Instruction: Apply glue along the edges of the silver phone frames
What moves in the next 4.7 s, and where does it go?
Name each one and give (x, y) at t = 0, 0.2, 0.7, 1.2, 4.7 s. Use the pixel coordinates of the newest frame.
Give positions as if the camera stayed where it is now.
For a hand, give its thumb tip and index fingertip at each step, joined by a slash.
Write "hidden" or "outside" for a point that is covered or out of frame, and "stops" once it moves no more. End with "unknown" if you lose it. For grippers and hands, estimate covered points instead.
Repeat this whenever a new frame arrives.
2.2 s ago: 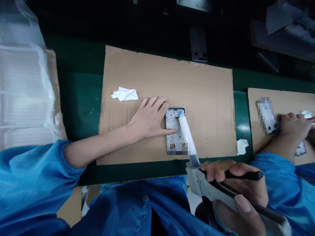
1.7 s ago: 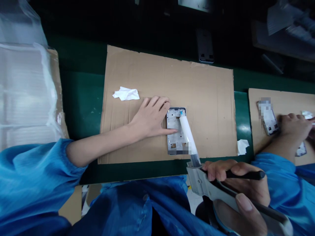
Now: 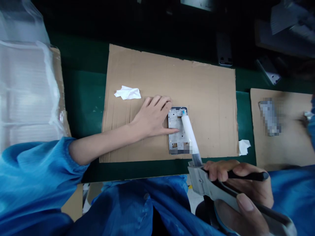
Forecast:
silver phone frame: (179, 130) (179, 131) (179, 130) (179, 131) (199, 51)

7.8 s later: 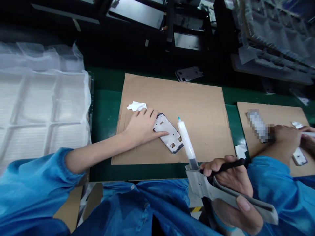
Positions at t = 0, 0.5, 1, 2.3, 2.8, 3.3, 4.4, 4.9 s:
glue gun with white syringe: (202, 184) (188, 178) (185, 175) (185, 177) (182, 178) (200, 186) (203, 187) (204, 187)
left hand: (165, 130)/(158, 116) (167, 133)/(167, 118) stops
right hand: (241, 195)/(227, 160) (219, 190)/(208, 156) (212, 183)/(202, 153) (213, 177)/(207, 162) (205, 177)/(204, 166) (260, 119)/(263, 122) unknown

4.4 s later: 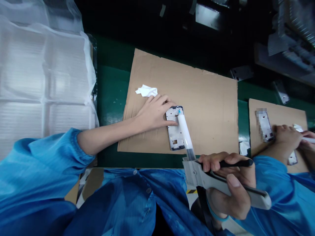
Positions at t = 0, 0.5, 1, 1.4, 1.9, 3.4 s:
glue gun with white syringe: (197, 175) (198, 175) (200, 174) (206, 171) (206, 171) (201, 173)

